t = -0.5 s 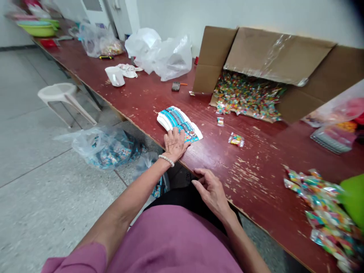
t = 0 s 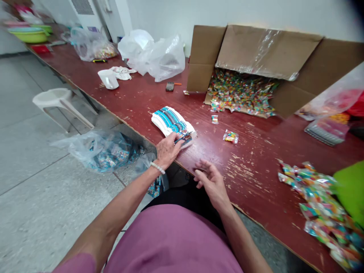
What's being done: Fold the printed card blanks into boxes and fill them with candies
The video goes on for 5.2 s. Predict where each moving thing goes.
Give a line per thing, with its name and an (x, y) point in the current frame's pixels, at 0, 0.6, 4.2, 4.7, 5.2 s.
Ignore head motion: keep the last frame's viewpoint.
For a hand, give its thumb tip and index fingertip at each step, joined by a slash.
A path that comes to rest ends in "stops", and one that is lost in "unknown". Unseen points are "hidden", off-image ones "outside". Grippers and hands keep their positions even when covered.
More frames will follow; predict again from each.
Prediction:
blue printed card box: (185, 139) (184, 186) hidden hidden (187, 205)
left hand: (184, 142)/(180, 142) (197, 196)/(194, 204) unknown
right hand: (196, 170)/(200, 161) (192, 176)/(191, 161) unknown

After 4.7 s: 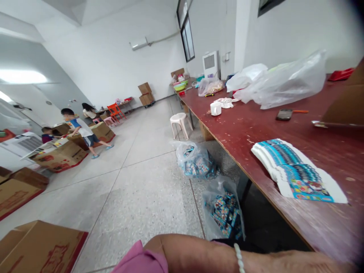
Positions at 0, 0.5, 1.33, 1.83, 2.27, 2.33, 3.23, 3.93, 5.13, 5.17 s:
blue printed card box: hidden outside (282, 236) (326, 260) (311, 255) (310, 255) outside outside (309, 267) (303, 263)

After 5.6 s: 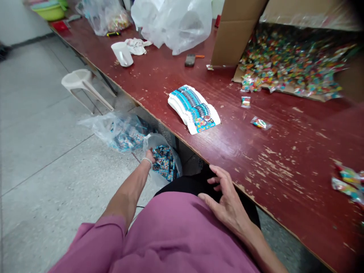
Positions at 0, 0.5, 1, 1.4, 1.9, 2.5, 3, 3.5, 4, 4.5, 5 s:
blue printed card box: (204, 123) (204, 123) (204, 123) (203, 124) (221, 183) (220, 183) (221, 175) (217, 179) (218, 178) (219, 177) (226, 182)
right hand: (203, 193)/(211, 168) (225, 185)/(224, 174) (227, 174)/(225, 168) (227, 173)/(224, 168) (229, 171)/(228, 163) (211, 188)/(217, 163) (217, 174)/(214, 162) (222, 176)/(214, 162) (217, 179)/(213, 164) (229, 174)/(215, 169) (232, 175)/(233, 166)

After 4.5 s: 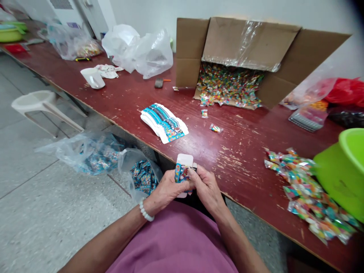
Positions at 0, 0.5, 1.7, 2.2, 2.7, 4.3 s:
blue printed card box: (184, 174) (189, 176) (184, 187) (180, 192) (148, 200) (174, 186)
left hand: (197, 183)/(192, 181) (189, 177)/(186, 162) (186, 168)/(196, 178) (186, 178)/(190, 180) (152, 202)/(155, 196) (177, 162)/(191, 169)
right hand: (190, 169)/(182, 168) (192, 169)/(194, 163) (190, 172)/(190, 174) (198, 158)/(196, 161) unknown

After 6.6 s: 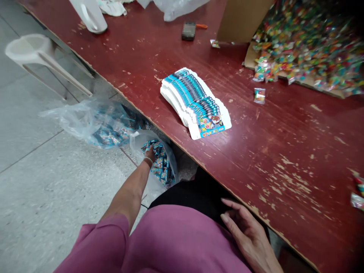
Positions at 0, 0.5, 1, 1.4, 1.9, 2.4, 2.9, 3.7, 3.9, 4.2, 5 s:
blue printed card box: (210, 125) (210, 125) (210, 125) (210, 125) (213, 123) (221, 130) (254, 224) (245, 203) (245, 214) (242, 226) (234, 223)
right hand: (223, 214)/(221, 201) (222, 212)/(221, 200) (230, 219)/(224, 205) (257, 170)/(249, 163) (257, 170)/(249, 162) (271, 171)/(260, 156) (292, 211)/(255, 180) (271, 205)/(271, 176) (267, 208)/(261, 195) (262, 216)/(263, 190) (261, 214)/(252, 210)

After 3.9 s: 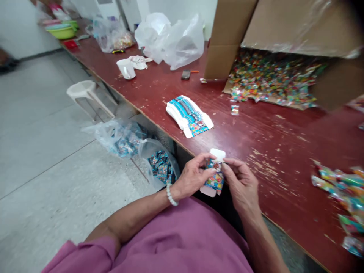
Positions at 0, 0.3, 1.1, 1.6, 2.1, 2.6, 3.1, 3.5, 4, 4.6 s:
blue printed card box: (214, 175) (215, 187) (208, 182) (203, 184) (199, 174) (196, 165) (193, 170) (192, 172) (194, 173) (197, 175)
orange and green wrapped candy: (235, 110) (235, 110) (235, 110) (235, 110) (228, 112) hidden hidden hidden hidden hidden
left hand: (219, 173)/(218, 162) (220, 176)/(221, 170) (210, 162)/(223, 175) (206, 164)/(214, 171) unknown
right hand: (223, 166)/(224, 163) (224, 175)/(229, 165) (217, 167)/(217, 171) (229, 130)/(228, 130) (225, 114)/(225, 117) (207, 159)/(202, 159) (202, 160)/(205, 152) (199, 163)/(201, 160) (209, 161)/(207, 162) (206, 164)/(203, 167)

